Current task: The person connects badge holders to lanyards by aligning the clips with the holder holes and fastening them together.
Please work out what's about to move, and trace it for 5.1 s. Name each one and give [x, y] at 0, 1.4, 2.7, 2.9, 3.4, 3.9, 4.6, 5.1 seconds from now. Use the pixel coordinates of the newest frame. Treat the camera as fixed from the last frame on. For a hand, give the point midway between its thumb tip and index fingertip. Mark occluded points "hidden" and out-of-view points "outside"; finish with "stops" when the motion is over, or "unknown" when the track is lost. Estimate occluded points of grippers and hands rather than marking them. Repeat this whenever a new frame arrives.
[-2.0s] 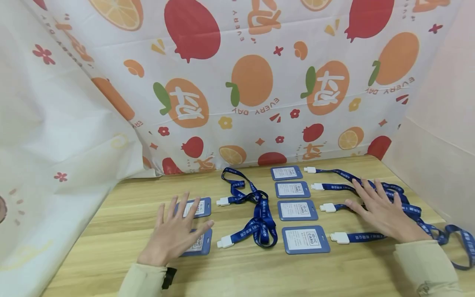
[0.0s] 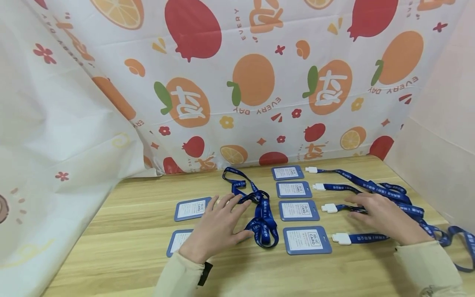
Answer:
blue lanyard with white clip: [380, 238] [380, 238] [380, 238] [380, 238] [380, 238] [380, 238] [416, 238] [417, 239]
left hand: [239, 217] [283, 226] [288, 239] [287, 241] [285, 243] [283, 244] stops
right hand: [334, 208] [330, 207] [332, 213] [333, 217] [332, 221] [330, 233] [328, 240] [328, 242]

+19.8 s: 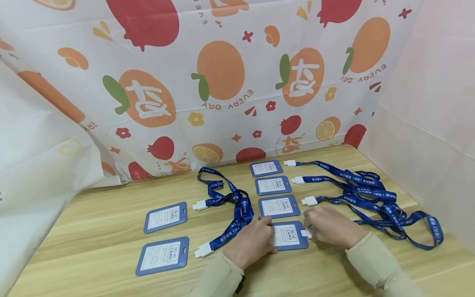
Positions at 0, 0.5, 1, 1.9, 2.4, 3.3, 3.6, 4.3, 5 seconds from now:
blue lanyard with white clip: [358, 201] [358, 201] [358, 201] [358, 201] [358, 201] [358, 201] [363, 205] stops
left hand: [263, 247] [265, 246] [265, 246] [265, 247] [265, 247] [268, 215] [266, 208] [267, 202] [265, 208]
right hand: [297, 236] [301, 236] [301, 235] [304, 236] [307, 237] [301, 214] [300, 207] [296, 201] [293, 201]

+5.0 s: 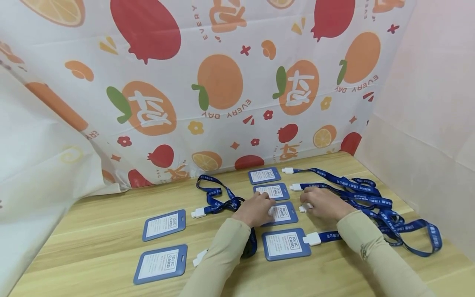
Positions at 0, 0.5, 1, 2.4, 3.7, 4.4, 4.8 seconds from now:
left hand: [263, 214] [263, 218] [263, 222] stops

